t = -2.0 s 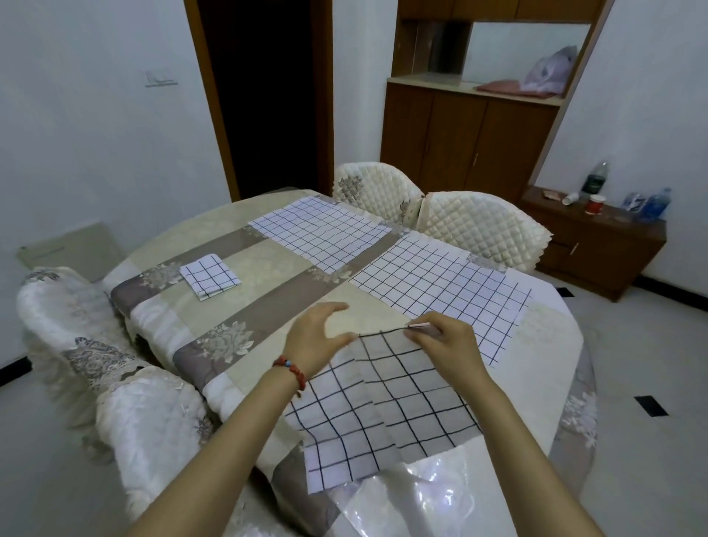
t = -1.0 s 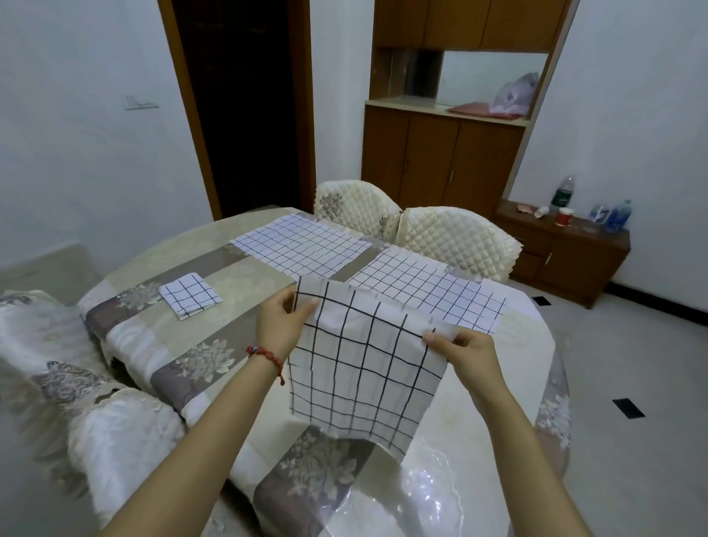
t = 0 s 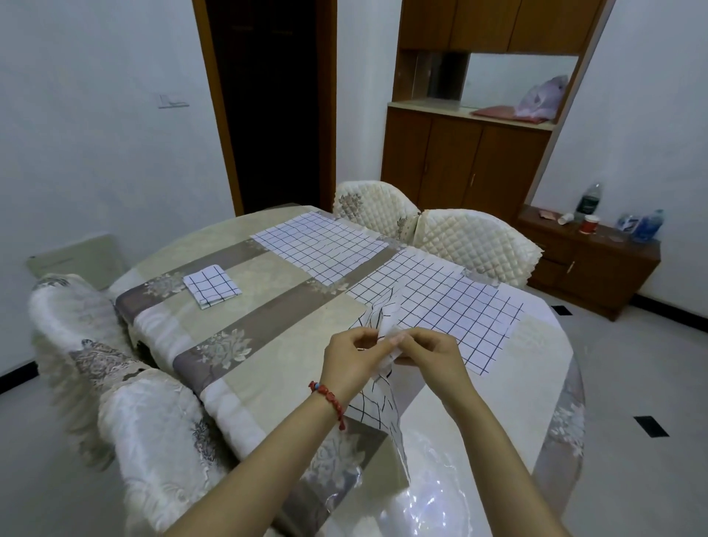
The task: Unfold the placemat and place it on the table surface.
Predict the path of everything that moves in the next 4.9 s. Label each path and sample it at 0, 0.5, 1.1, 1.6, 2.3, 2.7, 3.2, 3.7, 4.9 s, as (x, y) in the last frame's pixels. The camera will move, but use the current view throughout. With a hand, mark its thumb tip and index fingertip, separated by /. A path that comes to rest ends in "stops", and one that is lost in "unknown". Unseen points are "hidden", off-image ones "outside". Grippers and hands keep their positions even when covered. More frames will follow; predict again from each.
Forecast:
white grid-patterned placemat: (379, 396) (374, 335) (351, 296) (347, 299) (337, 376) (342, 377) (341, 383) (339, 390) (335, 395)
left hand: (398, 334)/(391, 340) (310, 298)/(313, 309) (295, 223)/(289, 229) (269, 261)/(270, 254) (225, 349)/(241, 349) (268, 324)/(263, 334) (284, 328)/(281, 332) (293, 333)/(290, 327) (293, 353)/(301, 334)
right hand: (395, 335)/(386, 341) (458, 315)/(450, 325) (475, 271)/(467, 274) (464, 378)/(457, 366) (420, 491)/(406, 472) (431, 420)/(436, 425) (424, 416)/(416, 426) (419, 429)/(423, 444) (431, 443)/(425, 460)

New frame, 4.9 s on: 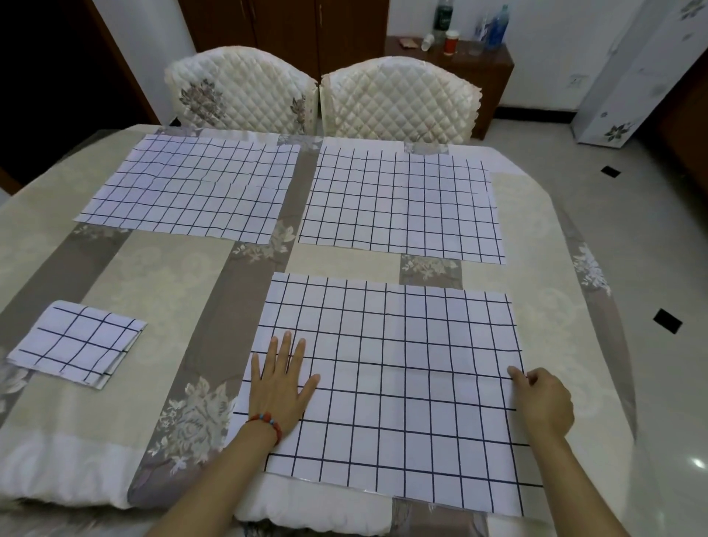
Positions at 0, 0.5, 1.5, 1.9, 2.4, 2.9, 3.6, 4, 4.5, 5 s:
white grid-patterned placemat: (77, 343) (77, 343) (77, 343) (77, 343) (77, 343) (77, 343) (77, 343) (87, 343) (86, 352) (40, 328)
left hand: (316, 374)/(296, 336) (317, 374)/(299, 335) (316, 369)/(300, 338) (317, 372)/(300, 335) (305, 347)/(271, 327) (309, 321)/(289, 296) (176, 332)/(177, 303) (57, 327)/(56, 304) (55, 344)/(58, 318) (54, 353)/(63, 342)
right hand: (516, 367)/(521, 387) (520, 371)/(526, 389) (354, 353)/(357, 319) (442, 327)/(464, 311) (441, 397)/(458, 365) (442, 394)/(459, 365) (291, 358)/(307, 337) (120, 338)/(137, 321) (123, 339)/(127, 339) (72, 311)/(73, 314)

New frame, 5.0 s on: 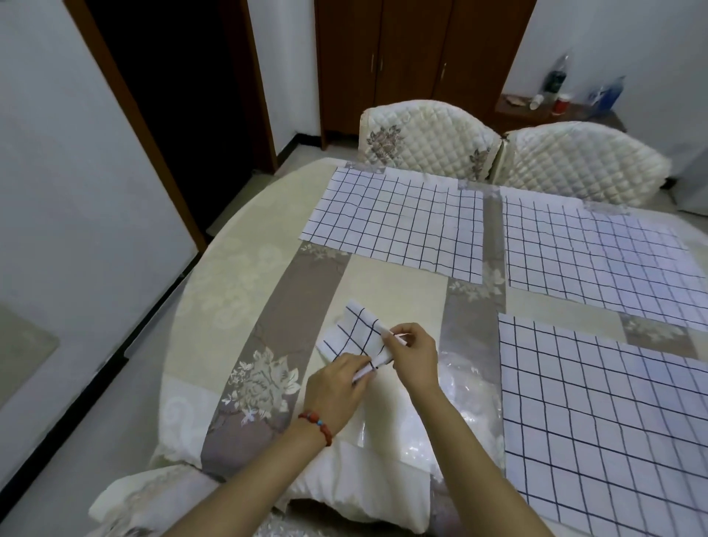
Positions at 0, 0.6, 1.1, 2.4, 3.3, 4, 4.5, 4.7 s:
white grid-patterned placemat: (356, 341) (396, 362) (426, 383) (449, 387) (452, 383) (462, 390) (469, 432) (471, 436)
left hand: (371, 367)/(369, 356) (382, 342)/(386, 371) (389, 335)/(377, 287) (428, 325)/(438, 342) (436, 284)/(427, 320) (380, 284)/(372, 270) (446, 304)/(451, 325) (438, 306)/(446, 328)
right hand: (383, 329)/(388, 332) (397, 365)/(395, 376) (448, 325)/(472, 351) (431, 348)/(447, 364) (488, 325)/(497, 320) (504, 293)/(512, 307) (425, 336)/(451, 337) (427, 335)/(457, 341)

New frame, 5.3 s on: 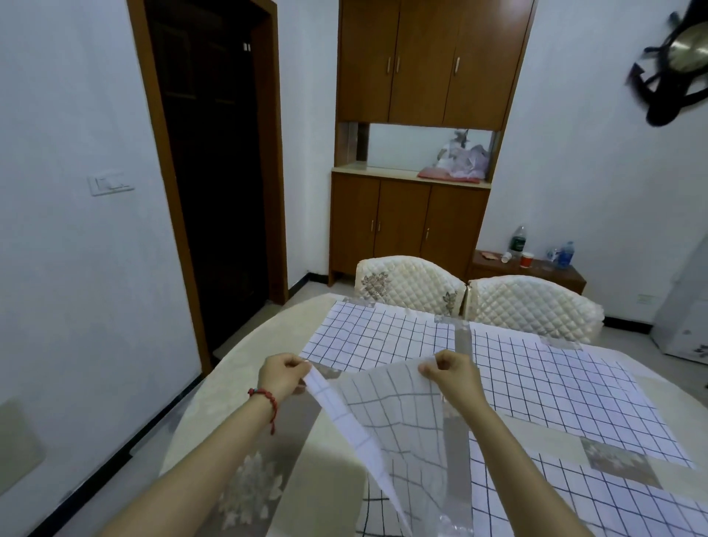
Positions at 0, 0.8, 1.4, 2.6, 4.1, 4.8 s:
white grid-patterned placemat: (389, 443) (360, 335) (342, 409) (339, 434) (335, 457) (334, 454)
left hand: (307, 365)/(310, 370) (267, 302)/(268, 303) (228, 423)/(233, 422) (262, 407)/(245, 405) (255, 420)/(246, 425) (251, 417)/(243, 419)
right hand: (419, 365)/(426, 373) (481, 344)/(481, 343) (456, 490)/(453, 479) (433, 453)/(451, 455) (448, 491)/(450, 494) (381, 474)/(392, 451)

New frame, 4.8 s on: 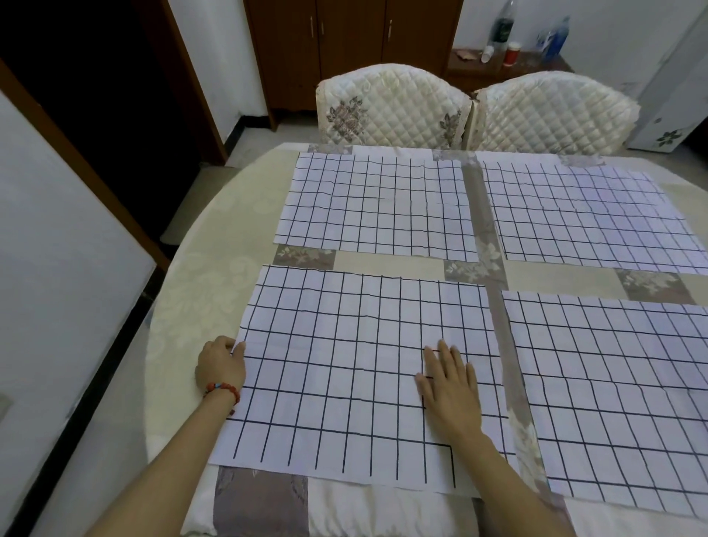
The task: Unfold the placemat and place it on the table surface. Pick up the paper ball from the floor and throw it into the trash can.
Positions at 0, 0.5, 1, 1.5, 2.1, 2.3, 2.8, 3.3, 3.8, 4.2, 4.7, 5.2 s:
left hand: (241, 342)/(231, 345) (236, 346)/(226, 344) (348, 382)/(340, 360) (349, 380)/(342, 352) (351, 380)/(339, 340) (357, 375)/(345, 340) outside outside outside outside outside outside
right hand: (422, 370)/(427, 341) (423, 371)/(433, 340) (352, 367)/(347, 344) (368, 349)/(374, 317) (443, 379)/(457, 351) (479, 394)/(487, 371) outside unknown

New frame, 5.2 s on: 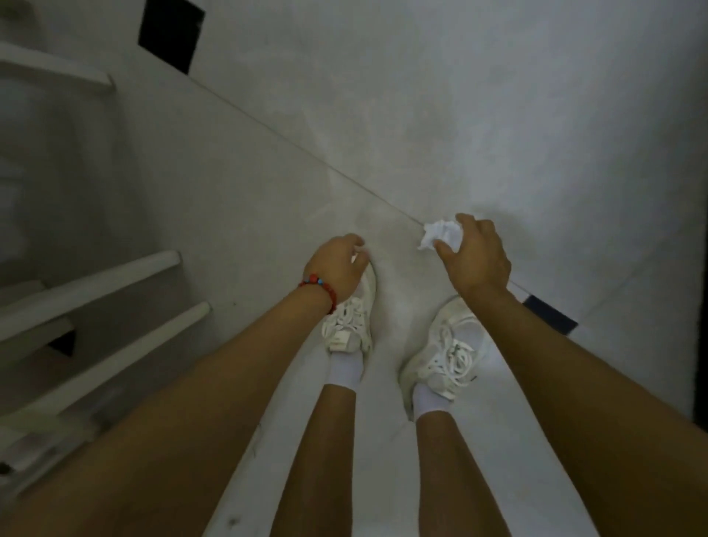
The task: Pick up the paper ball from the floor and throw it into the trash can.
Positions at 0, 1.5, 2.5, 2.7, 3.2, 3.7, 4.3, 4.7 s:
crumpled white paper ball: (441, 235) hidden hidden hidden hidden hidden hidden outside

